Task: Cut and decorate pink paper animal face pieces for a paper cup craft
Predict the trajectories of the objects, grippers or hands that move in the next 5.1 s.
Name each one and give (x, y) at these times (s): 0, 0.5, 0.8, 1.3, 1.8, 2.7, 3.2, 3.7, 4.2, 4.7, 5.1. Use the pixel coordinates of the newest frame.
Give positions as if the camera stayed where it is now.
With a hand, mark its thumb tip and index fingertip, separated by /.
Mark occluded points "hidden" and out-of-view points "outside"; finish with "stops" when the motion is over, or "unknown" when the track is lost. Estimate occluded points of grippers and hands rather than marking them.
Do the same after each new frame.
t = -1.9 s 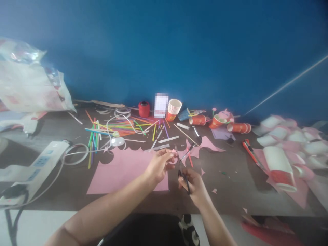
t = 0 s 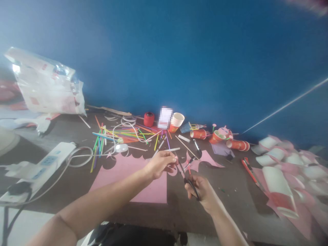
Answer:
black-handled scissors: (187, 179) (187, 178) (187, 177) (187, 178) (189, 178) (190, 181) (187, 183) (187, 184) (191, 185) (189, 183) (187, 183)
right hand: (182, 185)/(188, 189) (183, 185)/(191, 188) (183, 186)/(192, 188) (183, 186)/(192, 188) (184, 187)/(193, 189) (188, 188)/(193, 190) (182, 191)/(191, 192) (182, 194)/(192, 195) (187, 194)/(195, 194) stops

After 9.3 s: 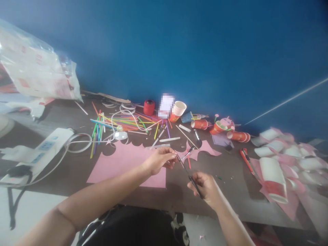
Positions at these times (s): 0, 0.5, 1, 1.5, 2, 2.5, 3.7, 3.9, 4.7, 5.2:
black-handled scissors: (189, 177) (191, 177) (191, 177) (188, 176) (188, 178) (187, 177) (188, 154) (186, 152) (178, 155) (170, 169)
small pink paper cutout: (176, 156) (175, 158) (175, 158) (175, 158) (175, 158) (175, 158) (175, 163) (173, 161) (169, 163) (162, 149)
left hand: (178, 154)/(174, 156) (177, 157)/(174, 158) (178, 157)/(174, 159) (176, 158)/(173, 158) (175, 160)/(174, 161) (176, 159)/(172, 161) (172, 158)/(174, 164) (174, 163)/(173, 165) (171, 165)/(169, 166) (162, 148)/(161, 149)
right hand: (184, 186)/(195, 185) (189, 184)/(195, 185) (190, 184)/(196, 186) (185, 182)/(191, 186) (185, 184)/(192, 187) (183, 184)/(192, 186) (177, 162)/(181, 159) (175, 162)/(180, 158) (170, 163)/(175, 159) (171, 176)/(168, 182)

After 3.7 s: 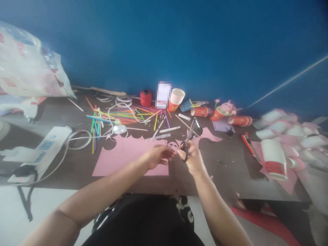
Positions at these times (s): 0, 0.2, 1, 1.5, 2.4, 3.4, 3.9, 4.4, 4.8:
black-handled scissors: (188, 141) (186, 140) (178, 144) (171, 159) (170, 161) (168, 161) (208, 157) (205, 156) (207, 160)
small pink paper cutout: (175, 152) (174, 150) (169, 152) (161, 139) (162, 141) (161, 142) (162, 145) (160, 151) (166, 159)
left hand: (172, 147)/(174, 153) (175, 152)/(174, 154) (172, 154)/(170, 155) (161, 138)/(161, 140) (162, 140)/(162, 141) (164, 142)/(162, 144) (163, 144)/(161, 146) (162, 150)/(159, 154) (167, 161)/(165, 164)
right hand: (177, 151)/(181, 148) (175, 151)/(180, 147) (170, 152)/(175, 148) (171, 164)/(169, 170) (171, 166)/(169, 173) (168, 164)/(169, 172) (207, 161)/(211, 164) (203, 160)/(205, 161) (168, 160)/(167, 161)

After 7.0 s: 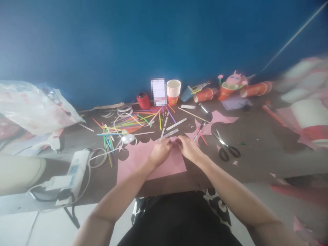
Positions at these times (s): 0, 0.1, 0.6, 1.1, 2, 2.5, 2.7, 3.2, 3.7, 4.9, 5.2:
small pink paper cutout: (173, 140) (173, 140) (175, 144) (175, 146) (175, 147) (175, 147) (176, 146) (172, 144) (171, 145) hidden hidden
black and white marker: (203, 108) (203, 108) (203, 108) (203, 108) (203, 108) (203, 108) (203, 108) (203, 108) (201, 108) (185, 151) (171, 152)
left hand: (171, 146)/(174, 146) (171, 146)/(174, 146) (168, 150)/(175, 148) (172, 152)/(174, 150) (171, 156)/(175, 150) (170, 155)/(176, 148) (170, 154)/(176, 149) (169, 153)/(175, 150) (169, 154)/(176, 150) (176, 157)/(172, 154) (174, 156)/(171, 151)
right hand: (178, 143)/(176, 142) (180, 144)/(176, 143) (181, 150)/(178, 149) (182, 153)/(177, 150) (181, 152)/(176, 147) (182, 153)/(177, 148) (181, 153)/(177, 148) (210, 128)/(207, 127) (205, 110)/(206, 110) (175, 158)/(174, 158) (253, 137)/(227, 131)

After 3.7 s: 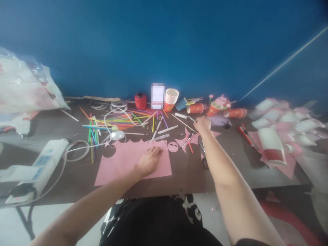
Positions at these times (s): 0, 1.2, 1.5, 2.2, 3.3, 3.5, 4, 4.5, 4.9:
black and white marker: (193, 120) (174, 159) (159, 158) (164, 152) (198, 140) (192, 144) (187, 144) (182, 142) (181, 143)
left hand: (158, 157)/(165, 154) (165, 161)/(161, 157) (163, 160)/(160, 154) (161, 158)/(158, 155) (164, 166)/(160, 154) (166, 169)/(164, 162) (166, 168)/(166, 157) (167, 168)/(168, 155) (166, 168)/(168, 155)
right hand: (195, 122)/(196, 122) (166, 160)/(164, 161) (234, 147)/(214, 141) (174, 147)/(168, 139) (186, 139)/(184, 135) (182, 143)/(180, 140) (176, 145)/(175, 144) (173, 145)/(172, 145) (173, 146)/(172, 145)

